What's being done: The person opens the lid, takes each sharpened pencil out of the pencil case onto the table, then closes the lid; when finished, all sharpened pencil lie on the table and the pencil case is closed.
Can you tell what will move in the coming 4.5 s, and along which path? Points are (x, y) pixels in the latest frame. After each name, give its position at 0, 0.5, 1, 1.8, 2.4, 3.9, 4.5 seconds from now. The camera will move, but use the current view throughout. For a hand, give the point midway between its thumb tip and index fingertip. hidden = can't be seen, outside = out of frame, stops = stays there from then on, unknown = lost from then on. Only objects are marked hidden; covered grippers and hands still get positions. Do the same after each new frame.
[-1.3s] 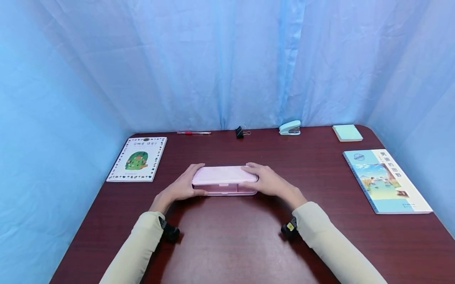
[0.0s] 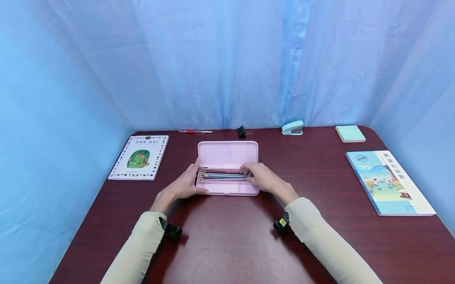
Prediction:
dark blue striped pencil: hidden (229, 177) (276, 167) (296, 167) stops
pink pencil with dark end: hidden hidden hidden hidden hidden (267, 170) (296, 175)
right hand: (247, 174) (249, 173) (293, 167) (315, 167) (261, 169) (283, 171) (316, 175)

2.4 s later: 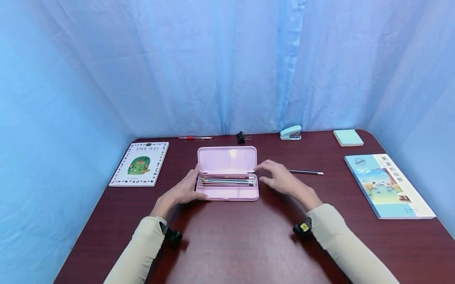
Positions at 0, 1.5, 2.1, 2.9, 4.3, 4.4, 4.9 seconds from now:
pink pencil with dark end: hidden (265, 174) (294, 178) stops
mint green pencil: hidden hidden (228, 185) (228, 185) (227, 185) (227, 185) (245, 178)
right hand: (260, 173) (281, 175) (314, 179) (300, 172) (245, 185) (245, 185) (263, 179)

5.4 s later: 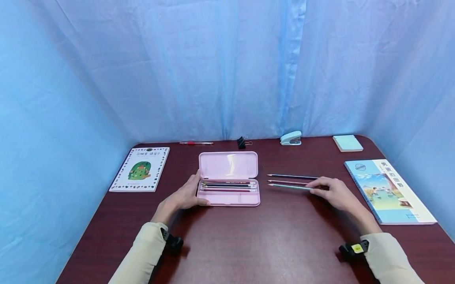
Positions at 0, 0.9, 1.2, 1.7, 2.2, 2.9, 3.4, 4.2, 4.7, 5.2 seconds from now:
pink pencil with white eraser: (228, 190) (228, 190) (228, 190) (228, 190) (229, 189) (230, 188) (248, 185) (307, 199) stops
right hand: (310, 187) (308, 186) (277, 181) (241, 187) (242, 188) (243, 189) (263, 184) (322, 199) (321, 199) (287, 185)

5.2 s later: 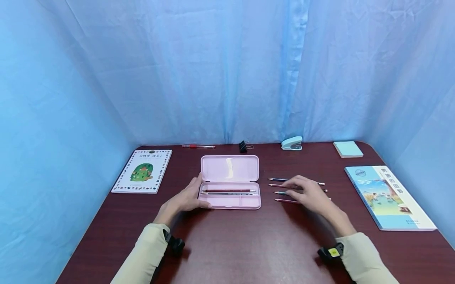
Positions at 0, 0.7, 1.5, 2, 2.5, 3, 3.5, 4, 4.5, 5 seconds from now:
black and white pencil: (230, 193) (229, 194) (231, 193) (267, 188) (311, 204) (312, 213) stops
right hand: (287, 188) (245, 194) (247, 192) (281, 187) (328, 205) (327, 212) (326, 213) (303, 199) (254, 191) (243, 190)

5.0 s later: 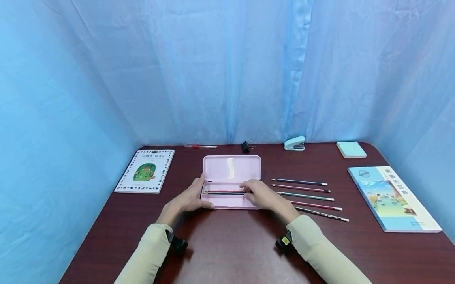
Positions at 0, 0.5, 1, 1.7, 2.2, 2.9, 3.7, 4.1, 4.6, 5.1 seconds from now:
dark red pencil: (232, 191) (233, 192) (266, 191) (311, 220) (316, 220) stops
blue-grey pencil with white lettering: (231, 193) (231, 193) (231, 193) (231, 193) (231, 193) (231, 193) (231, 193) (231, 194) (242, 189) (283, 198)
right hand: (246, 190) (247, 192) (276, 191) (325, 219) (330, 219) (314, 206) (245, 193) (246, 193) (256, 189) (302, 200)

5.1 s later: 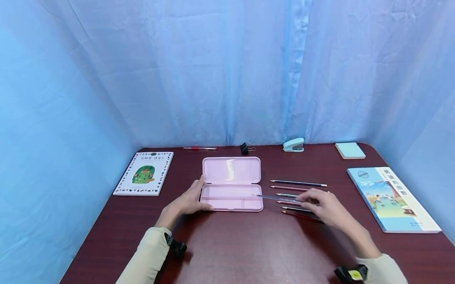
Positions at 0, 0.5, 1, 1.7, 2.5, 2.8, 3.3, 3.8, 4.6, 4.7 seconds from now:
blue-grey pencil with white lettering: (283, 200) (317, 225) (322, 229) stops
navy and pink striped pencil: hidden (231, 198) (231, 198) (231, 198) (231, 198) (231, 198) (232, 196) (274, 196) (321, 242) (322, 242)
right hand: (302, 201) (334, 226) (339, 230) (315, 211) (241, 197) (242, 196) (248, 194) (286, 196) (336, 241) (338, 242)

